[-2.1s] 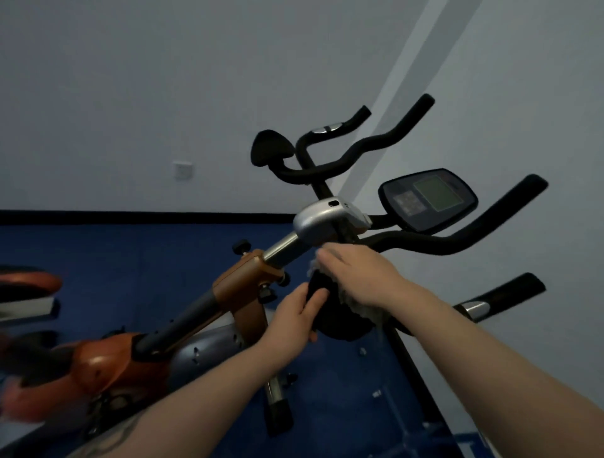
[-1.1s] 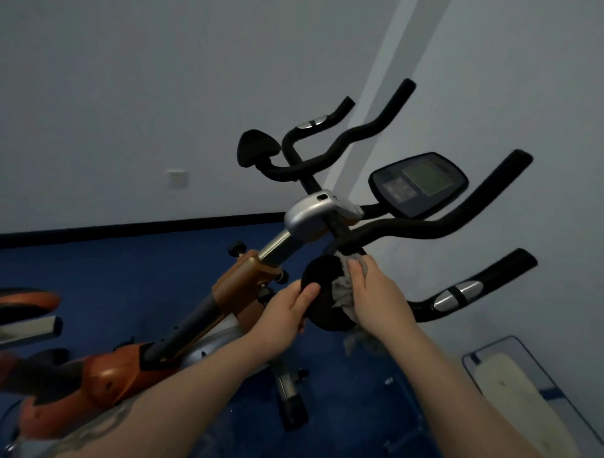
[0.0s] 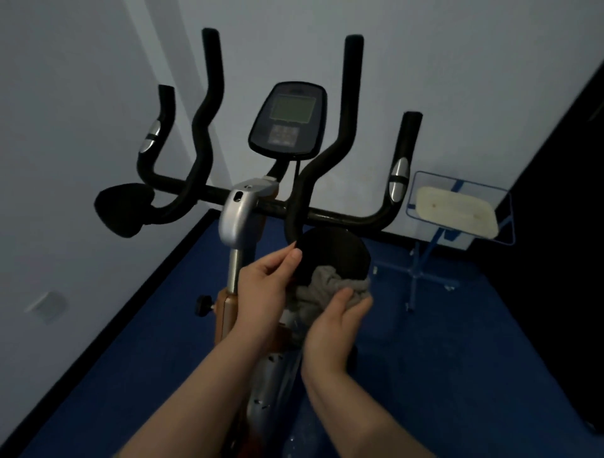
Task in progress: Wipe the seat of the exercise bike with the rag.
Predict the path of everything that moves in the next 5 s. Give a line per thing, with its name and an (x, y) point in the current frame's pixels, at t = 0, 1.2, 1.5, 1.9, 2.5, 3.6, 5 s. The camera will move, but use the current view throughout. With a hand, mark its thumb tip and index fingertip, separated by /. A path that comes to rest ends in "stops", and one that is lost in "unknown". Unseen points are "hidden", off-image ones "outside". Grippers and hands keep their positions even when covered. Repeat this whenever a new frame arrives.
gray rag: (326, 295) (318, 292) (320, 289) (328, 291) (346, 276) (303, 253) (313, 252)
left hand: (298, 251)/(301, 241) (294, 257)/(296, 246) (296, 262)/(299, 251) (296, 261)/(300, 250) (298, 262)/(305, 253) (326, 274)/(315, 269) (333, 271)/(327, 296)
right hand: (350, 286)/(358, 271) (332, 270)/(335, 266) (324, 266)/(333, 267) (330, 266)/(351, 271) (336, 258)/(371, 255) (274, 251)/(275, 253) (281, 245)/(282, 260)

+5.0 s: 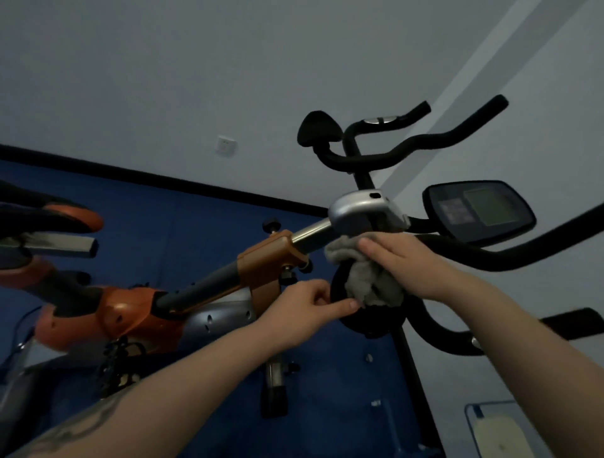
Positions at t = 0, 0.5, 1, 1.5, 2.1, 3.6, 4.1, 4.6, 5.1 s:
gray rag: (366, 272) (384, 284) (387, 294) (380, 297) (396, 321) (401, 305) (398, 271) (496, 333) (477, 322)
left hand: (359, 302)/(331, 310) (345, 275)/(369, 261) (379, 255)/(394, 259) (370, 257)/(391, 258) (376, 262)/(392, 258) (381, 277)/(394, 260) (383, 278)/(393, 261) (408, 291)/(419, 277) (475, 307)/(486, 310)
right hand: (356, 238)/(344, 248) (388, 287)/(402, 270) (393, 290)/(405, 289) (404, 284)/(403, 291) (427, 314)/(423, 305) (399, 269)/(405, 278) (397, 257)/(396, 266) (508, 324)/(500, 311) (494, 322)/(489, 320)

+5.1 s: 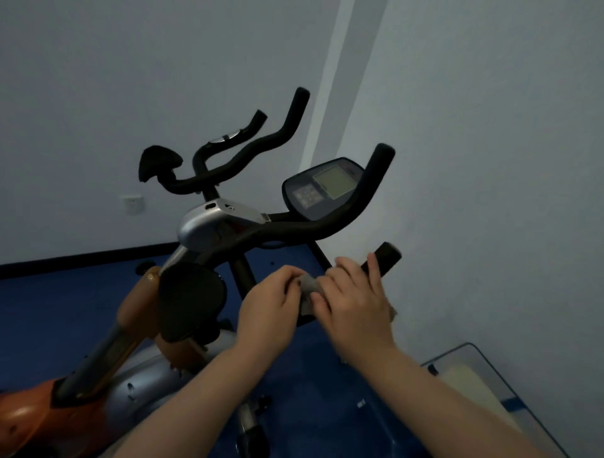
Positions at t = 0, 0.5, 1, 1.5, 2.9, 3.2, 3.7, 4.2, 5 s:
gray rag: (311, 291) (364, 246) (387, 247) (383, 260) (468, 314) (414, 357) (407, 340) (412, 324) (402, 280)
left hand: (297, 277)/(309, 277) (311, 282)/(309, 290) (281, 336)/(290, 313) (317, 286)/(314, 300) (448, 310)/(441, 307) (432, 324)/(441, 326) (430, 326)/(433, 318) (431, 298)/(438, 299) (330, 258)/(326, 264)
right hand: (319, 285)/(326, 284) (379, 239)/(375, 234) (406, 252)/(391, 241) (404, 263)/(391, 251) (529, 256)/(472, 251) (487, 316)/(477, 312) (421, 346)/(435, 327) (448, 343)/(444, 328) (401, 278)/(400, 292)

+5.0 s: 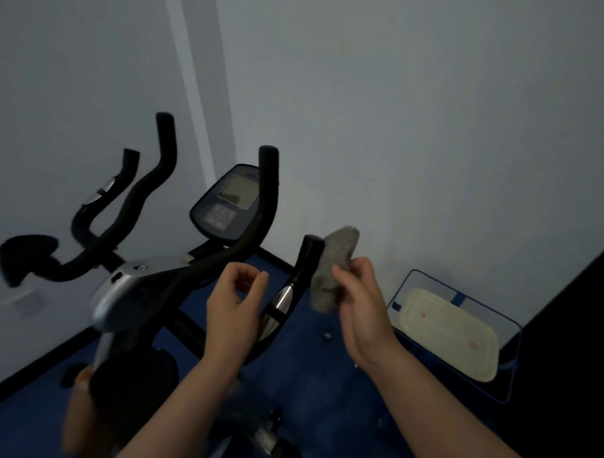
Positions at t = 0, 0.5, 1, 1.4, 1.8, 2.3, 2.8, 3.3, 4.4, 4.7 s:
gray rag: (333, 264) (301, 264) (296, 263) (308, 244) (276, 278) (235, 332) (198, 333) (182, 318) (196, 331) (226, 347)
left hand: (264, 274)/(262, 282) (259, 284)/(258, 292) (255, 284)/(255, 292) (230, 287)/(233, 293) (212, 306)/(225, 293) (128, 344)/(127, 336) (121, 341)/(129, 336) (128, 342)/(143, 332) (130, 343)/(134, 342) (144, 344)/(139, 324)
right hand: (331, 263)/(336, 275) (318, 236)/(301, 242) (309, 253)/(304, 246) (292, 256)/(290, 237) (248, 329)/(241, 311) (230, 358)/(244, 331) (183, 341)/(205, 329) (166, 327)/(182, 314) (177, 333)/(192, 304) (222, 360)/(215, 332)

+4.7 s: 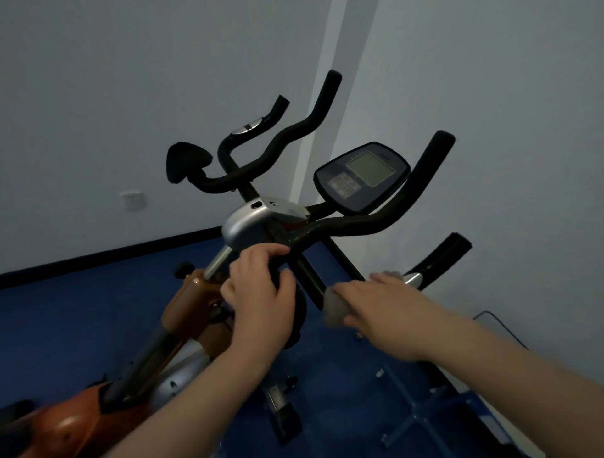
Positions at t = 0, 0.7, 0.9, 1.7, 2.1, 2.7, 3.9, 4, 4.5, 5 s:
gray rag: (342, 302) (318, 284) (323, 295) (326, 297) (391, 284) (428, 256) (361, 246) (340, 219) (274, 255) (275, 257)
left hand: (285, 269)/(290, 251) (279, 279)/(292, 269) (276, 280)/(291, 272) (285, 277)/(294, 274) (328, 271)/(334, 269) (319, 265)/(326, 263) (248, 257)/(254, 269) (249, 255)/(253, 269) (254, 271)/(248, 276) (277, 278)/(271, 283)
right hand: (339, 312)/(332, 285) (304, 291)/(323, 282) (316, 299)/(322, 282) (316, 309)/(318, 264) (365, 297)/(363, 293) (401, 267)/(392, 266) (339, 223)/(342, 234) (322, 204)/(322, 209) (275, 258)/(249, 253) (267, 256)/(250, 258)

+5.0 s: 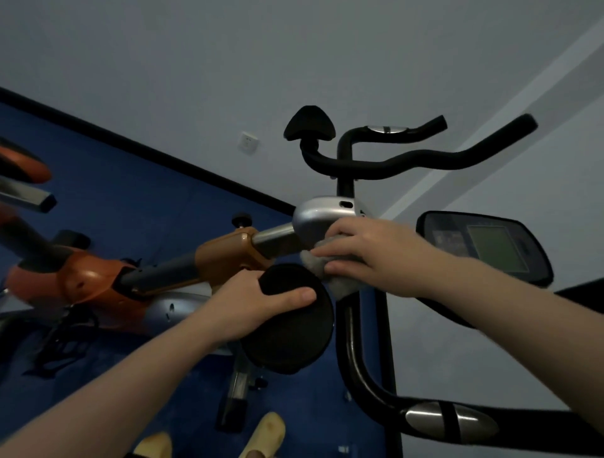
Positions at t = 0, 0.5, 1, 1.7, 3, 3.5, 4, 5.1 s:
gray rag: (328, 268) (320, 255) (345, 266) (347, 270) (328, 268) (317, 263) (338, 271) (357, 269)
left hand: (316, 293)/(306, 292) (311, 294)/(304, 292) (326, 271)/(311, 279) (320, 267)/(308, 279) (316, 271)/(299, 288) (316, 271)/(305, 283) (330, 269)/(317, 282) (321, 266)/(303, 287)
right hand: (322, 262)/(304, 251) (310, 264)/(303, 259) (339, 279)/(322, 247) (333, 253)/(323, 251) (312, 254)/(305, 257) (298, 254)/(294, 258) (327, 256)/(317, 253) (348, 252)/(343, 245)

